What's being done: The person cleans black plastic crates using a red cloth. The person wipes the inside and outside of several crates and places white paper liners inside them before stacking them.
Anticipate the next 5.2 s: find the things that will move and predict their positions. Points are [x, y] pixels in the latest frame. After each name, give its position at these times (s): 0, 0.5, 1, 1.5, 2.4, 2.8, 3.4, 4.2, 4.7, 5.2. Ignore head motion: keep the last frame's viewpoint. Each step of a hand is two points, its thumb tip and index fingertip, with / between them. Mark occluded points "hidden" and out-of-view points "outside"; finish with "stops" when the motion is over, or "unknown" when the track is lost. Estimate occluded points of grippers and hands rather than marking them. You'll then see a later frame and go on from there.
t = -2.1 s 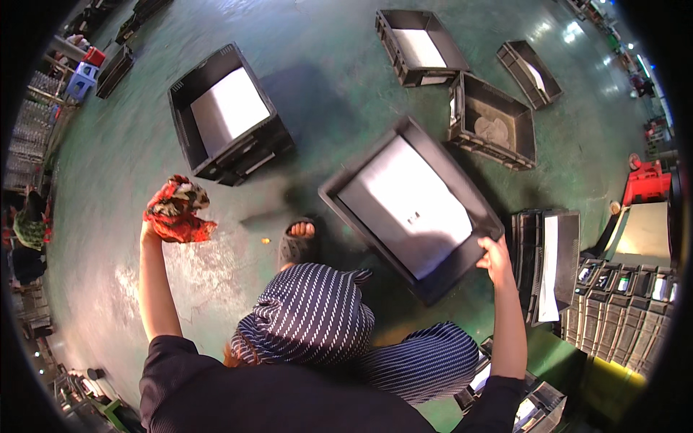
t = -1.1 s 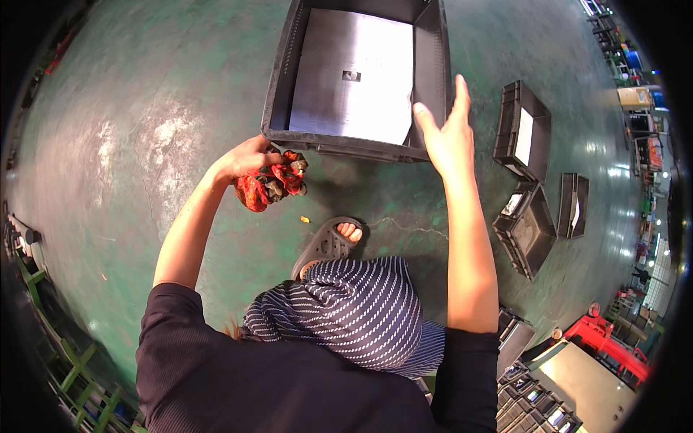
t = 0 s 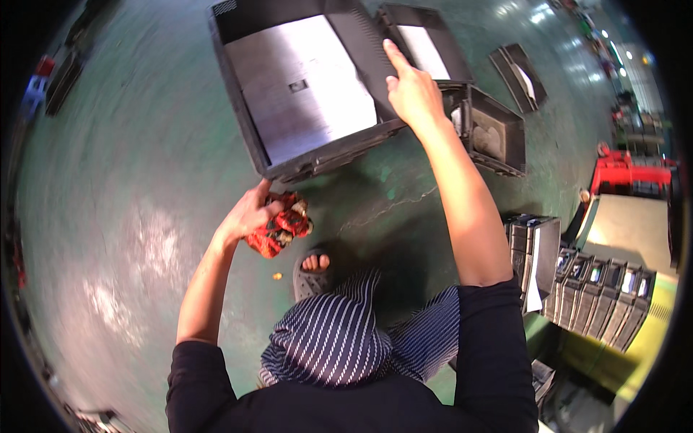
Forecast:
red patterned cloth: [280, 224] [221, 278] [229, 277] [244, 280] [268, 257] [369, 260] [380, 216] [519, 203] [455, 245] [466, 246]
black plastic crate: [306, 84] [321, 79] stops
black plastic crate: [424, 45] [424, 45] [430, 55] [433, 244] [433, 244] [433, 244] [464, 239] [473, 253] [455, 254] [455, 251]
white printed paper sheet: [422, 52] [422, 52] [426, 60] [421, 241] [484, 226] [532, 263] [532, 269] stops
left hand: [283, 204]/[274, 199] [228, 255]/[238, 245] [229, 257]/[246, 249] [261, 274]/[281, 267] [302, 255]/[308, 238] [418, 254]/[418, 233] [419, 225]/[413, 200] [548, 228]/[552, 217] [446, 212]/[446, 196] [432, 221]/[431, 203]
right hand: [392, 81]/[390, 45] [444, 153]/[452, 133] [419, 109]/[428, 96] [399, 247]/[423, 213] [516, 249]/[517, 239] [549, 260]/[555, 251] [483, 261]/[479, 258] [470, 301]/[480, 291] [449, 285]/[461, 270] [464, 251]/[473, 241]

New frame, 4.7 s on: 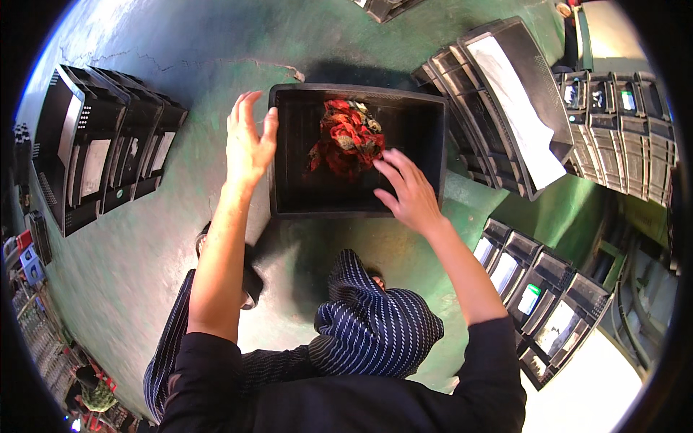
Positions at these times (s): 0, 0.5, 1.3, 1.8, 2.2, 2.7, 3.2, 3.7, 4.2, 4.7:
red patterned cloth: [349, 137] [396, 124] [325, 121] [356, 130] [353, 176] [391, 178] [329, 123] [396, 175] [330, 134] [276, 179]
black plastic crate: [357, 149] [355, 144] [364, 147] [364, 148] [365, 149] [368, 147] [364, 146] [367, 150] [371, 145] [368, 142]
left hand: [272, 110]/[258, 93] [281, 130]/[267, 111] [287, 125]/[275, 103] [286, 123]/[274, 99] [286, 123]/[273, 99] [290, 125]/[276, 101] [292, 124]/[277, 100] [290, 125]/[277, 103] [283, 117]/[282, 105] [272, 111]/[291, 105]
right hand: [378, 197]/[382, 166] [402, 132]/[407, 112] [315, 132]/[319, 118] [367, 145]/[359, 134] [352, 187]/[343, 182] [396, 191]/[390, 190] [335, 120]/[329, 112] [411, 171]/[413, 162] [322, 169]/[316, 149] [281, 189]/[273, 181]

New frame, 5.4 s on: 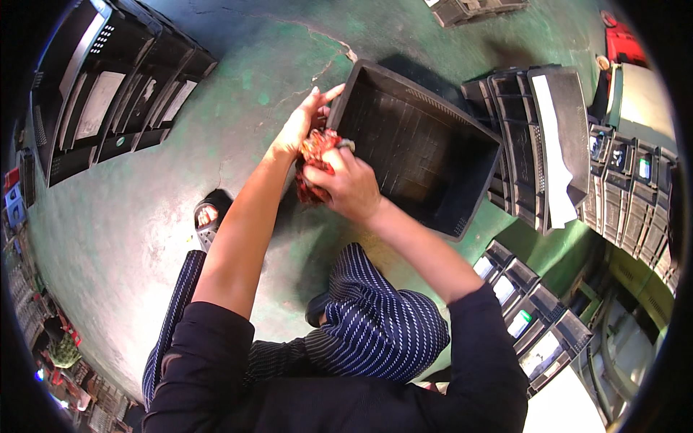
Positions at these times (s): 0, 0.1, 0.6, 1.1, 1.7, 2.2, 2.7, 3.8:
red patterned cloth: [318, 162] [329, 118] [460, 117] [458, 208] [387, 97] [432, 119] [437, 203] [357, 165]
left hand: [318, 90]/[340, 92] [318, 88]/[342, 93] [351, 111]/[338, 87] [352, 107]/[337, 84] [358, 103]/[346, 80] [356, 106]/[347, 82] [357, 101]/[347, 82] [359, 99]/[356, 73]
right hand: [318, 176]/[313, 167] [330, 126]/[332, 117] [464, 117]/[470, 104] [460, 222]/[470, 206] [373, 125]/[369, 110] [437, 139]/[437, 134] [429, 216]/[434, 211] [357, 167]/[355, 146]

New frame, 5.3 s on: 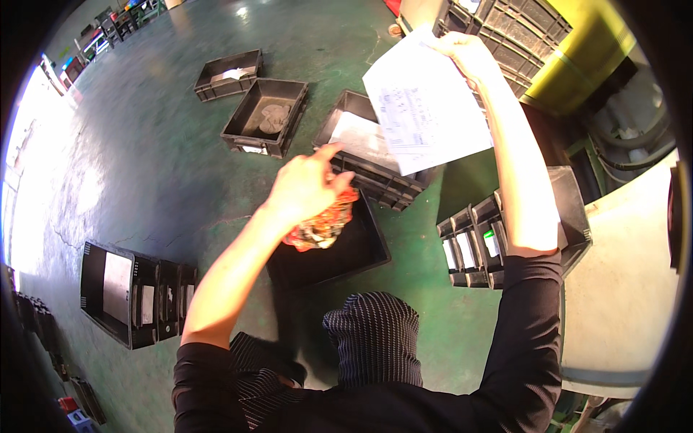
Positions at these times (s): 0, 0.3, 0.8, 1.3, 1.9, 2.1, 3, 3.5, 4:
red patterned cloth: [323, 220] [382, 230] [357, 193] [186, 171] [206, 235] [247, 253] [246, 340] [221, 359] [206, 382]
black plastic crate: [330, 247] [330, 247] [330, 247] [330, 247] [330, 247] [330, 247] [330, 247] [311, 243] [208, 206]
white printed paper sheet: [424, 103] [410, 92] [365, 78] [250, 108] [243, 144] [277, 178] [323, 247] [318, 249] [222, 192]
white printed paper sheet: hidden hidden [419, 113] [449, 97] [386, 144] stops
left hand: [343, 177]/[336, 148] [422, 168]/[383, 159] [350, 123]/[335, 127] [196, 115]/[192, 128] [185, 186]/[192, 185] [232, 219]/[243, 222] [233, 319]/[244, 325] [203, 350]/[211, 347] [186, 366]/[182, 363]
right hand: [427, 41]/[436, 52] [404, 24]/[422, 35] [398, 33]/[406, 36] [416, 40]/[415, 35] [329, 180]/[329, 149] [339, 216]/[333, 205] [359, 235]/[369, 219] [374, 236]/[382, 232] [288, 199]/[293, 203]

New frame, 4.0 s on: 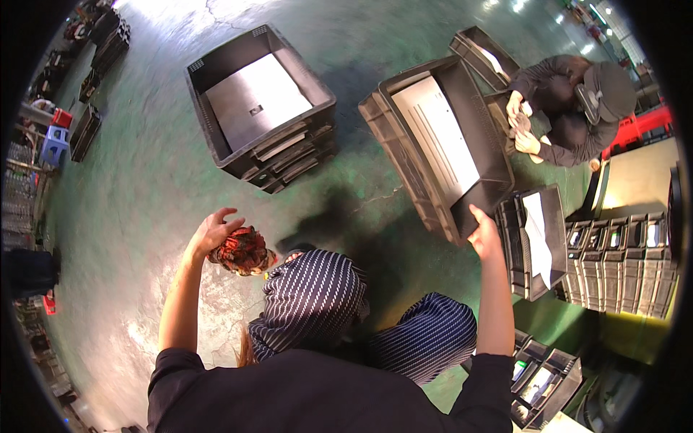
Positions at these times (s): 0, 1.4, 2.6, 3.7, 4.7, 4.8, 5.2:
red patterned cloth: [243, 251] [238, 201] [319, 227] [408, 188] [293, 239] [294, 241] [311, 235]
black plastic crate: [439, 146] [216, 94] [259, 68] stops
black plastic crate: [547, 392] [547, 392] [547, 392] [536, 277] [424, 212] stops
white printed paper sheet: [436, 139] [235, 101] [295, 68] stops
white paper liner: hidden hidden hidden hidden [409, 206] [414, 206] [561, 246]
left hand: [242, 222]/[234, 211] [266, 174]/[257, 177] [340, 202]/[336, 203] [414, 136]/[403, 137] [274, 210]/[275, 214] [276, 209]/[278, 214] [284, 199]/[283, 204]
right hand: [473, 206]/[466, 208] [309, 120]/[310, 136] [500, 312]/[504, 306] [565, 341]/[577, 316] [387, 232]/[404, 204] [396, 225]/[407, 206] [554, 257]/[553, 252]

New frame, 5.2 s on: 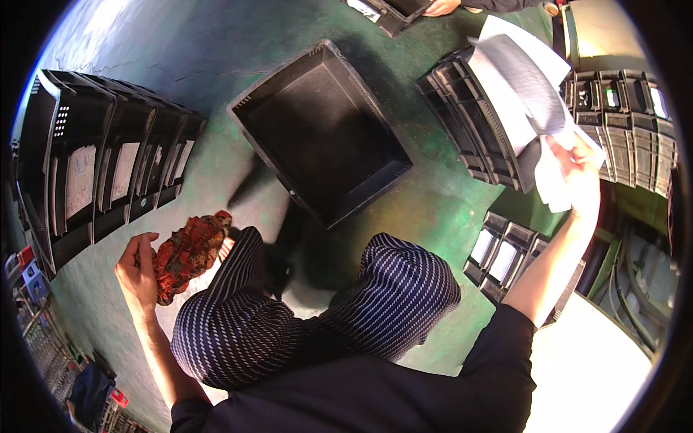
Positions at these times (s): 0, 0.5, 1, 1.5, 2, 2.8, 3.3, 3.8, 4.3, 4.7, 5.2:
red patterned cloth: [191, 253] [199, 296] [201, 279] [218, 257] [209, 267] [267, 236] [263, 249] [249, 242] [219, 277] [202, 270] [213, 242]
black plastic crate: [321, 133] [321, 133] [377, 133] [413, 159] [401, 224] [310, 120] [305, 127] [277, 119] [327, 115] [352, 155] [353, 168]
white paper liner: [536, 114] [531, 151] stops
small white paper label: hidden hidden hidden [386, 158] [385, 241] [334, 114] [325, 131] [455, 129] [419, 221] [419, 221] hidden
left hand: [140, 246]/[148, 245] [151, 282]/[158, 277] [161, 256]/[174, 251] [183, 224]/[191, 215] [296, 282]/[287, 225] [279, 174]/[280, 183] [268, 190]/[275, 196] [246, 180]/[255, 186] [181, 158]/[212, 147] [235, 223]/[246, 191] [217, 164]/[250, 171]
right hand: [530, 134]/[526, 125] [375, 127]/[384, 104] [427, 137]/[428, 134] [510, 209]/[490, 197] [480, 116]/[465, 120] [335, 93]/[335, 63] [325, 93]/[325, 81] [500, 114]/[503, 110] [437, 119]/[430, 91] [422, 160]/[410, 128] [460, 165]/[440, 123]

